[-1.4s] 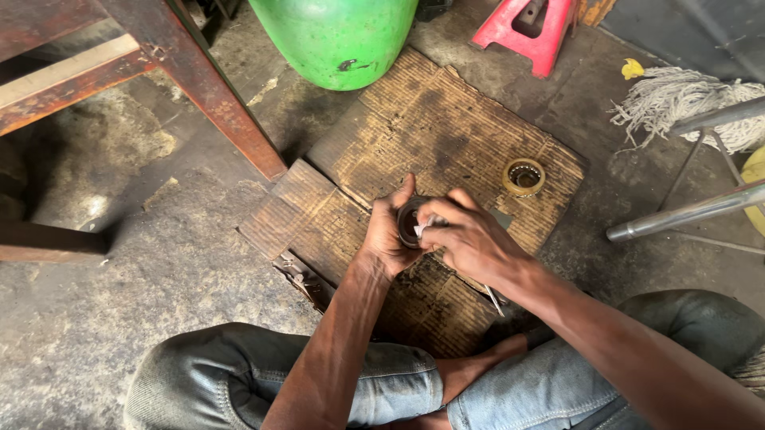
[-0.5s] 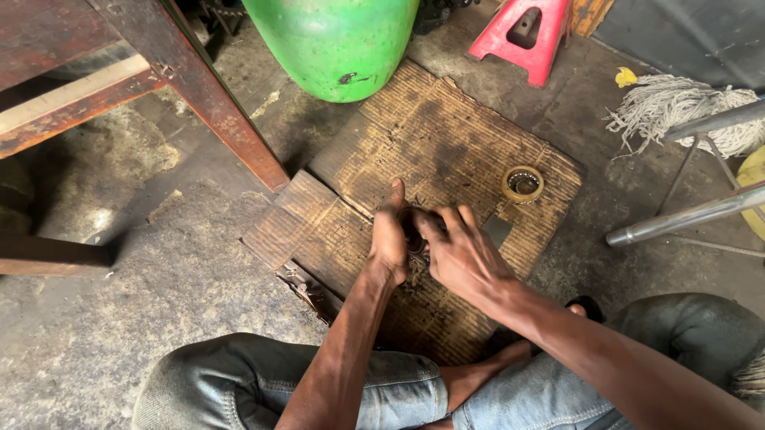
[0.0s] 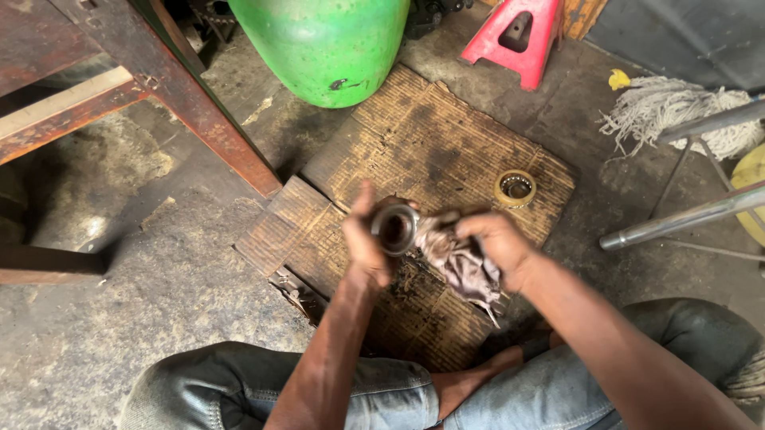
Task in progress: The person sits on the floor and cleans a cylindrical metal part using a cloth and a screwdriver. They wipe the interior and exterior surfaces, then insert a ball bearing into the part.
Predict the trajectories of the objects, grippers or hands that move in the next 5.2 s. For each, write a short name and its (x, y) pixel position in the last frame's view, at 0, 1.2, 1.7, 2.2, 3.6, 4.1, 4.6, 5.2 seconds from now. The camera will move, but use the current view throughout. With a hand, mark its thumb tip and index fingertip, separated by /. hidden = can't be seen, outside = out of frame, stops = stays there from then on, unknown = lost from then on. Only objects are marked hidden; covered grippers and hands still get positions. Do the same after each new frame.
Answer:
cylindrical metal ring part: (394, 227) (403, 239) (399, 236) (392, 230) (403, 238) (402, 235) (406, 241) (396, 240)
dirty whitish cloth: (460, 263) (414, 260) (448, 232) (454, 223) (436, 264) (429, 240) (422, 216) (434, 276)
left hand: (356, 184)/(401, 201) (387, 192)/(411, 226) (356, 198)/(420, 217) (344, 190)/(411, 207) (368, 193)/(409, 224) (377, 192)/(414, 220) (388, 196)/(429, 208) (369, 193)/(399, 215)
right hand: (456, 231)/(439, 220) (416, 263)/(401, 260) (450, 212)/(444, 211) (453, 233)/(440, 191) (426, 262)/(411, 262) (407, 266)/(399, 268) (419, 246)/(402, 235) (436, 244)/(413, 245)

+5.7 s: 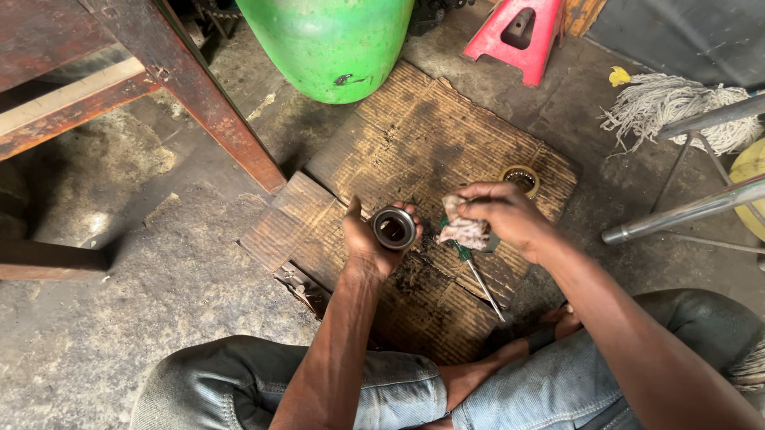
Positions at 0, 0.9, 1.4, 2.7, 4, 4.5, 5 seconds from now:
cylindrical metal ring part: (393, 228) (406, 225) (418, 225) (377, 212) (393, 249) (388, 225) (402, 220)
dirty whitish cloth: (464, 227) (418, 233) (425, 241) (437, 238) (423, 254) (440, 222) (411, 233)
left hand: (352, 201)/(401, 202) (402, 198)/(414, 199) (419, 206)/(423, 211) (345, 178)/(384, 183) (411, 222)/(418, 234) (381, 191)/(387, 189) (382, 180)/(409, 209)
right hand: (462, 213)/(454, 199) (419, 228)/(418, 223) (426, 224)/(433, 221) (456, 225)/(437, 202) (442, 252)/(442, 240) (450, 208)/(449, 197) (430, 256)/(414, 238)

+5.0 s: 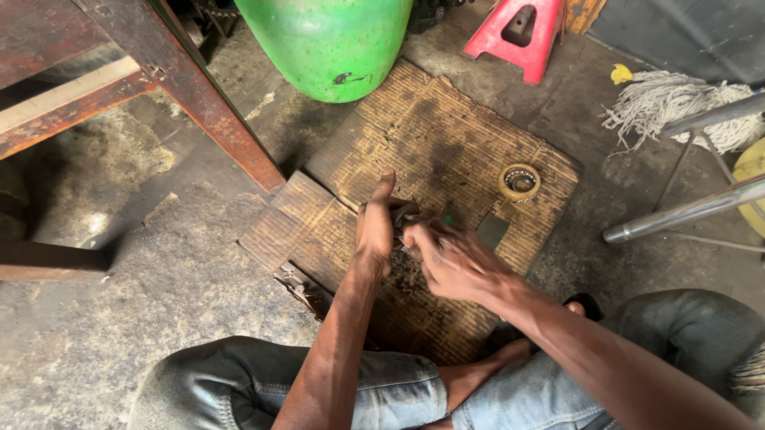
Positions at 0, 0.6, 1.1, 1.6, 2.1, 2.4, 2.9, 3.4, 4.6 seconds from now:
cylindrical metal ring part: (403, 220) (404, 219) (409, 233) (421, 214) (398, 217) (396, 216) (404, 217) (393, 208) (388, 216)
dirty whitish cloth: (412, 233) (394, 218) (404, 215) (414, 212) (404, 223) (404, 223) (405, 219) (414, 226) (433, 213)
left hand: (383, 180)/(410, 209) (410, 202)/(397, 178) (380, 181)/(374, 202) (431, 200)/(390, 168) (343, 173)/(409, 182) (351, 174)/(397, 176) (373, 183)/(377, 173) (338, 181)/(372, 160) (323, 167)/(393, 196)
right hand: (431, 257)/(416, 239) (437, 267)/(431, 240) (418, 278)/(417, 246) (452, 228)/(451, 220) (416, 237)/(423, 220) (424, 248)/(412, 215) (417, 279)/(413, 241) (439, 232)/(451, 222) (455, 212)/(449, 195)

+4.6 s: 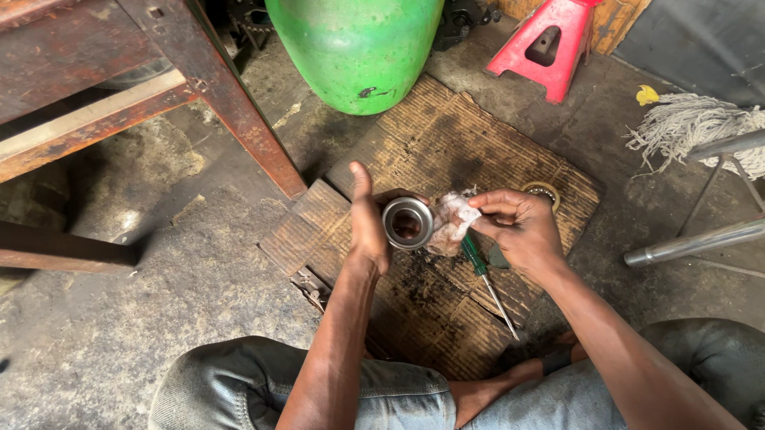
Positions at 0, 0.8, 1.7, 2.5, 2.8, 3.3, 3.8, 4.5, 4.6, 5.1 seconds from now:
cylindrical metal ring part: (408, 223) (469, 226) (437, 227) (402, 218) (410, 224) (434, 227) (388, 218) (390, 232) (391, 233) (399, 236)
dirty whitish cloth: (452, 222) hidden (469, 251) (444, 266) (442, 242) (454, 251) (467, 261) (433, 272) stops
small piece of sandpaper: (497, 256) (497, 256) (497, 256) (497, 256) (497, 256) (497, 256) (497, 256) (497, 256) (498, 264) (476, 223)
left hand: (346, 174)/(413, 205) (453, 186)/(447, 221) (480, 261)/(445, 193) (337, 176)/(414, 188) (365, 175)/(407, 201) (401, 185)/(428, 225) (333, 178)/(391, 192) (345, 185)/(408, 204) (344, 186)/(405, 207) (357, 184)/(401, 210)
right hand: (474, 223)/(469, 206) (454, 230)/(462, 226) (469, 238)/(462, 233) (464, 248)/(449, 242) (465, 232)/(453, 221) (446, 244)/(447, 237) (446, 232)/(435, 223) (513, 270)/(500, 250) (508, 269)/(499, 256) (504, 198)/(485, 192)

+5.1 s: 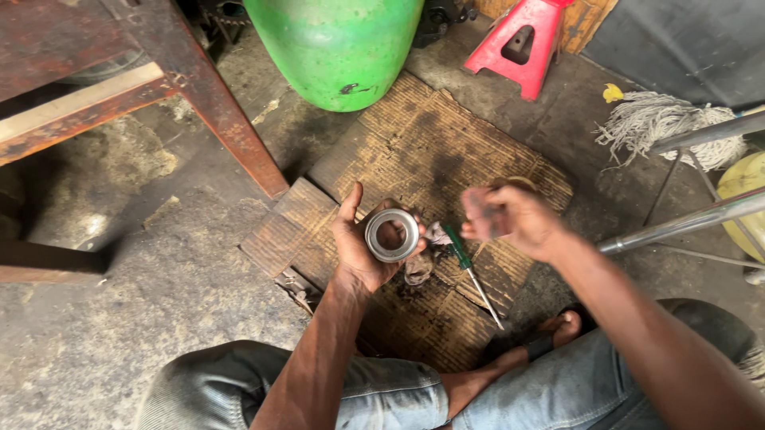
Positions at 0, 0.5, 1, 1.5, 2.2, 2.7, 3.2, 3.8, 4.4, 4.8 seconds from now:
cylindrical metal ring part: (392, 234) (423, 253) (425, 255) (411, 244) (417, 248) (421, 248) (421, 249) (425, 257) (425, 256) (426, 245)
small piece of sandpaper: (483, 214) (466, 220) (477, 234) (443, 242) (445, 263) (445, 261) (448, 268) (449, 271) (456, 238) (465, 261)
left hand: (350, 184)/(394, 208) (435, 213)/(444, 227) (441, 230)/(446, 227) (388, 208)/(424, 215) (400, 223)/(425, 218) (401, 222)/(426, 217) (408, 227)/(429, 224) (410, 228)/(430, 234) (408, 226)/(440, 231) (409, 211)/(446, 226)
right hand: (490, 196)/(471, 191) (451, 216)/(449, 217) (450, 227)/(442, 214) (428, 255)/(428, 252) (418, 248)/(422, 248) (421, 250)/(419, 248) (422, 256)/(424, 256) (422, 261)/(422, 260) (449, 247)/(444, 242) (427, 246)/(427, 238)

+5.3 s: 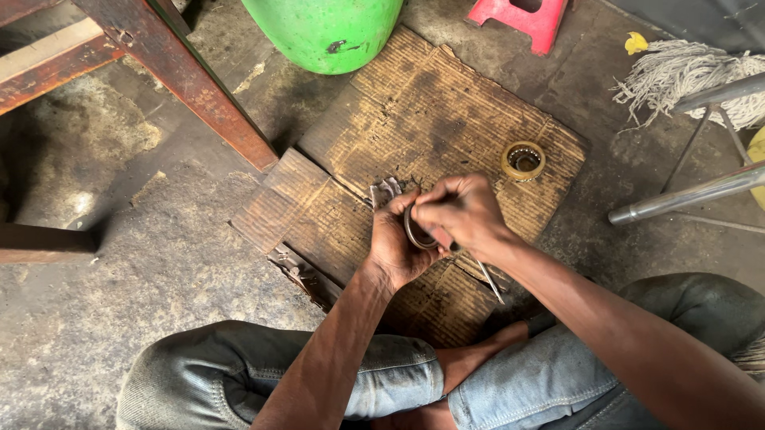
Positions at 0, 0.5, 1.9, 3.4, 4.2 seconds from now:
small piece of sandpaper: (441, 236) (444, 234) (436, 246) (436, 239) (454, 210)
left hand: (412, 192)/(439, 199) (414, 203)/(440, 208) (401, 193)/(439, 199) (414, 196)/(447, 220) (398, 191)/(435, 210)
right hand: (421, 216)/(422, 213) (425, 218)/(427, 217) (416, 222)/(426, 196) (428, 228)/(440, 200) (448, 215)/(441, 199)

